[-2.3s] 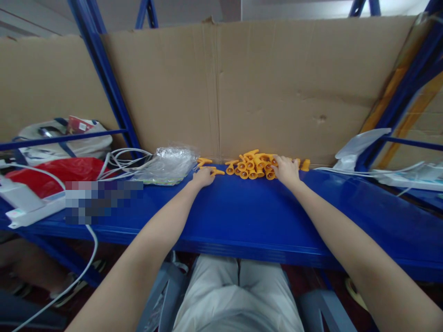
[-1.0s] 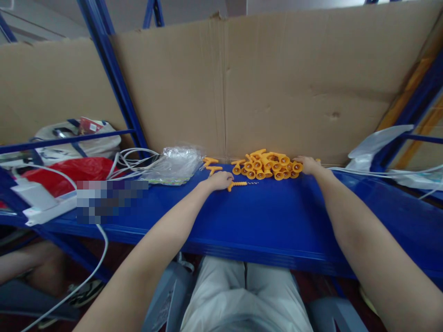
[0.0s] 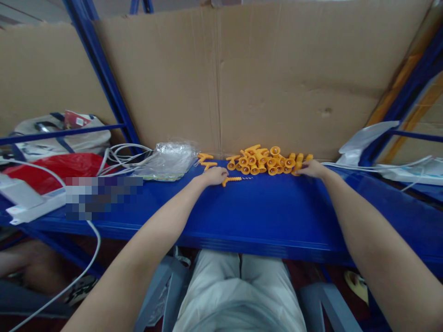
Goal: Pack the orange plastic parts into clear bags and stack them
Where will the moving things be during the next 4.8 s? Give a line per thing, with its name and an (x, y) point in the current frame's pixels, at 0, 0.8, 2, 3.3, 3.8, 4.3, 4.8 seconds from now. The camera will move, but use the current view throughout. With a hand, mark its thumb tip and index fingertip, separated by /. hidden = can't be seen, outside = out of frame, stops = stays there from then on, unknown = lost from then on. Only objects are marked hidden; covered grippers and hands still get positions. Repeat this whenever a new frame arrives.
orange T-handle corkscrew: (232, 180) (236, 172) (235, 175) (234, 171) stops
orange plastic corkscrew sleeve: hidden (278, 154) (264, 170) (252, 169) stops
left hand: (225, 174)/(228, 176) (230, 176)/(231, 171) (229, 179)/(229, 176) (232, 175)/(232, 171) stops

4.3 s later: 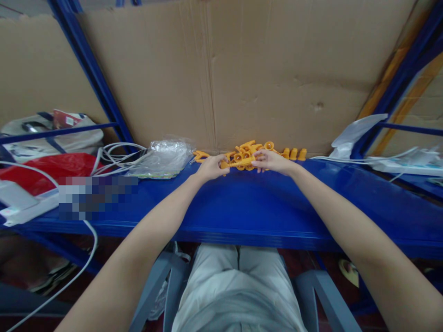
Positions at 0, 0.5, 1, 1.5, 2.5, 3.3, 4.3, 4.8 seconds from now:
orange T-handle corkscrew: (229, 165) (229, 165) (228, 164) (227, 165) (230, 166) (229, 165) (231, 163) (234, 147)
orange plastic corkscrew sleeve: (245, 162) (246, 163) (245, 161) (245, 165) (247, 166) (247, 165) (252, 168) (250, 148)
left hand: (227, 169)/(227, 164) (227, 169)/(227, 164) (227, 169)/(227, 163) (232, 168)/(226, 165) (234, 169)/(231, 163) (234, 168)/(231, 162) (234, 166)/(232, 159) (224, 159)/(219, 138)
right hand: (249, 162)/(250, 158) (247, 158)/(255, 168) (247, 164)/(253, 161) (245, 163)/(253, 168) (251, 159)/(253, 169) (250, 156)/(253, 170) (249, 163)/(248, 171) (253, 145)/(251, 148)

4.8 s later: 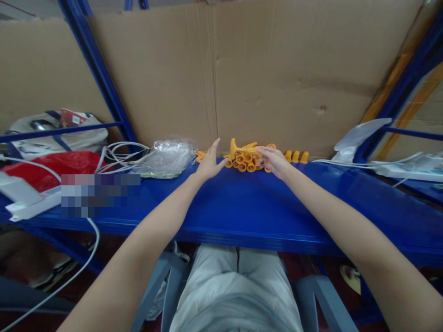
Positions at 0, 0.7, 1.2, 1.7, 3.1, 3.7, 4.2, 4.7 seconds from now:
orange T-handle corkscrew: (236, 148) (245, 146) stops
orange T-handle corkscrew: (200, 160) (214, 164) (217, 173) stops
orange plastic corkscrew sleeve: (288, 156) (288, 156) hidden hidden hidden (297, 164) (301, 166) (294, 166)
left hand: (226, 160)/(221, 140) (215, 170)/(215, 171) (219, 170)/(219, 173) (219, 170)/(219, 173) (220, 170)/(220, 173) (214, 172)/(220, 172) stops
right hand: (255, 147)/(253, 150) (249, 152)/(252, 149) (265, 144)/(265, 140) (279, 144)/(280, 152) (289, 160)/(289, 158) (294, 165)/(295, 162) (299, 168)/(297, 162) (289, 167)/(292, 165)

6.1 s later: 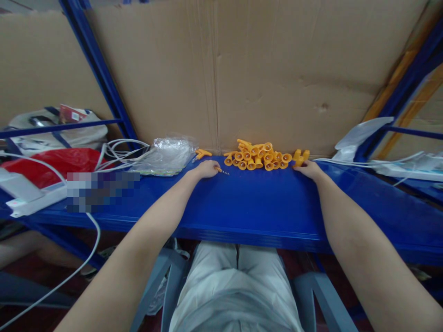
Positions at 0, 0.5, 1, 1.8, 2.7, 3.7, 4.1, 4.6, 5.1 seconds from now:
orange T-handle corkscrew: (219, 170) (219, 169) (216, 168) (227, 168) (233, 168) (231, 164) stops
orange plastic corkscrew sleeve: hidden (299, 164) (303, 156) (256, 167) (252, 169) (249, 166) stops
left hand: (215, 170)/(220, 169) (215, 170)/(220, 169) (211, 168)/(214, 163) (222, 174)/(225, 170) (230, 171)/(231, 167) stops

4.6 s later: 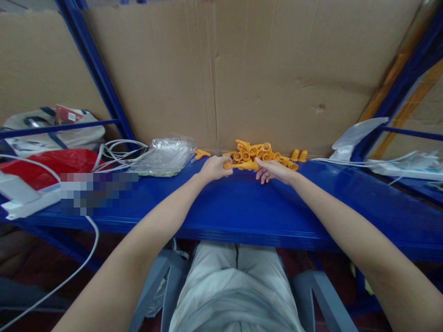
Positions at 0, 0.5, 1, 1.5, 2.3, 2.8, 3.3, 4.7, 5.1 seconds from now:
orange T-handle corkscrew: (230, 166) (230, 165) (230, 164) (229, 165) (230, 166) (245, 136) (242, 134) (239, 143) (231, 146)
orange plastic corkscrew sleeve: (249, 166) (248, 165) (247, 166) (247, 166) (246, 166) (263, 139) (252, 139) hidden hidden
orange T-handle corkscrew: (202, 153) (202, 153) (202, 153) (202, 153) (202, 153) (202, 153) (202, 153) (203, 157) (213, 162)
left hand: (229, 170)/(230, 164) (229, 170)/(229, 165) (234, 167)/(228, 163) (234, 167)/(229, 164) (235, 167)/(228, 164) (220, 160)/(217, 144) (210, 165)/(207, 162) (210, 165)/(212, 168) (216, 167)/(217, 171)
right hand: (253, 159)/(255, 171) (254, 169)/(252, 161) (253, 169)/(251, 162) (251, 165)/(254, 169) (251, 168)/(251, 164) (263, 145)/(268, 136) (253, 140)/(249, 135) (244, 155)/(238, 153) (236, 153)/(237, 149)

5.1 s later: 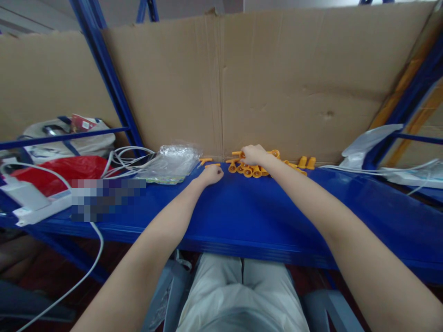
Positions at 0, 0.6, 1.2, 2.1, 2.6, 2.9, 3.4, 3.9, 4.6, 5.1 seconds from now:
orange T-handle corkscrew: (219, 170) (222, 172) (226, 174) (227, 174) stops
orange plastic corkscrew sleeve: (302, 161) (302, 161) (302, 161) (302, 163) (304, 165) (307, 169) (308, 169) (310, 163) (285, 178) (285, 175)
left hand: (221, 174)/(222, 179) (225, 175)/(226, 180) (228, 177)/(229, 181) (229, 177)/(229, 181) (229, 177)/(229, 181) (230, 177)/(230, 181) (230, 177)/(230, 180) (230, 177)/(230, 180) (226, 174)/(228, 175) (225, 175)/(227, 174)
right hand: (242, 160)/(243, 156) (234, 166)/(235, 160) (300, 149)/(301, 143) (301, 161)/(303, 158) (303, 159)/(304, 158) (305, 165)/(307, 165) (309, 164)/(308, 165) (312, 156)/(311, 158) (288, 169)/(287, 173) (285, 178)/(290, 180)

